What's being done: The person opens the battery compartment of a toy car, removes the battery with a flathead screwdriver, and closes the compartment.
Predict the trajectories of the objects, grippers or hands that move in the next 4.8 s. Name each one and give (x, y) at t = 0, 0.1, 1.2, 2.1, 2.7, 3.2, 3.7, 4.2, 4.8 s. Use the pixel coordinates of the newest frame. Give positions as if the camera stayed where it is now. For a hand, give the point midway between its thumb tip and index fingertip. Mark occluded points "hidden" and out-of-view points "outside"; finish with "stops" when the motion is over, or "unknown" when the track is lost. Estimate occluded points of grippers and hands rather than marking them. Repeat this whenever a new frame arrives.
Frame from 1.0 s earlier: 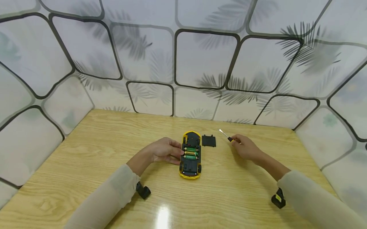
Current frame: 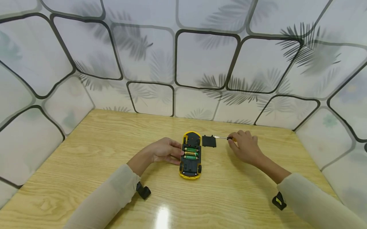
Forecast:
yellow-handled flathead screwdriver: (230, 138) (229, 139) (213, 145) (204, 146) (203, 146) (204, 144) (209, 145) (209, 145) (213, 147)
right hand: (227, 139) (226, 140) (213, 146) (209, 144) (209, 142) (207, 143) (208, 144) (209, 145) (211, 147)

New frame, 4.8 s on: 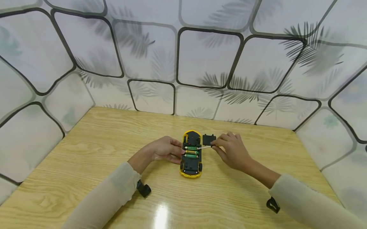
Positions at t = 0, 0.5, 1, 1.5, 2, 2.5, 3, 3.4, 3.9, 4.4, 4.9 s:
yellow-handled flathead screwdriver: (213, 146) (217, 146) (210, 145) (204, 144) (202, 145) (209, 144) stops

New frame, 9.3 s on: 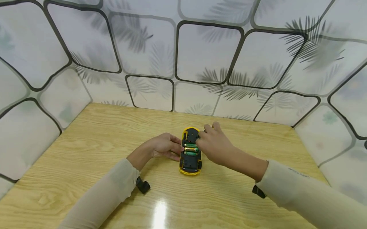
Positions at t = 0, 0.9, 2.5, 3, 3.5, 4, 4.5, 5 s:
yellow-handled flathead screwdriver: hidden (213, 148) (227, 135) (228, 137) (227, 143) (227, 144) (228, 144) (224, 146)
right hand: (204, 145) (211, 150) (224, 136) (224, 136) (224, 138) (224, 140) (225, 137) (211, 133)

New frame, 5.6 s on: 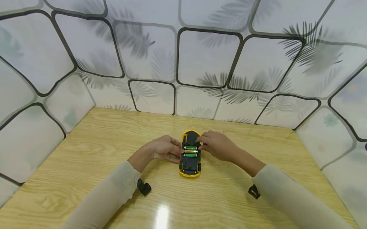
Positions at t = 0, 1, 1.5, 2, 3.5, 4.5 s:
green AA battery: (191, 148) (190, 147) (191, 148) (190, 148) (212, 142) (211, 148)
right hand: (197, 146) (195, 144) (193, 146) (191, 149) (214, 143) (212, 149)

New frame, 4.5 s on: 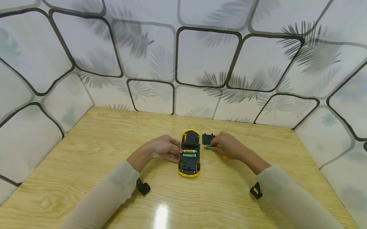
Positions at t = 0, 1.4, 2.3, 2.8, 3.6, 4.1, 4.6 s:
right hand: (211, 149) (194, 151) (194, 151) (195, 151) (196, 150) (195, 151) (196, 148)

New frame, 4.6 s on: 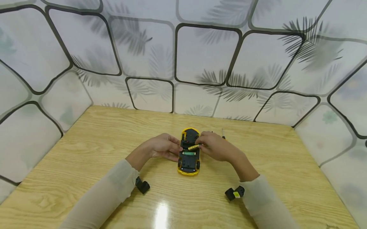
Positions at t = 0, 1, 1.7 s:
gold AA battery: (194, 147) (210, 147) (209, 151)
right hand: (196, 146) (212, 146) (213, 152)

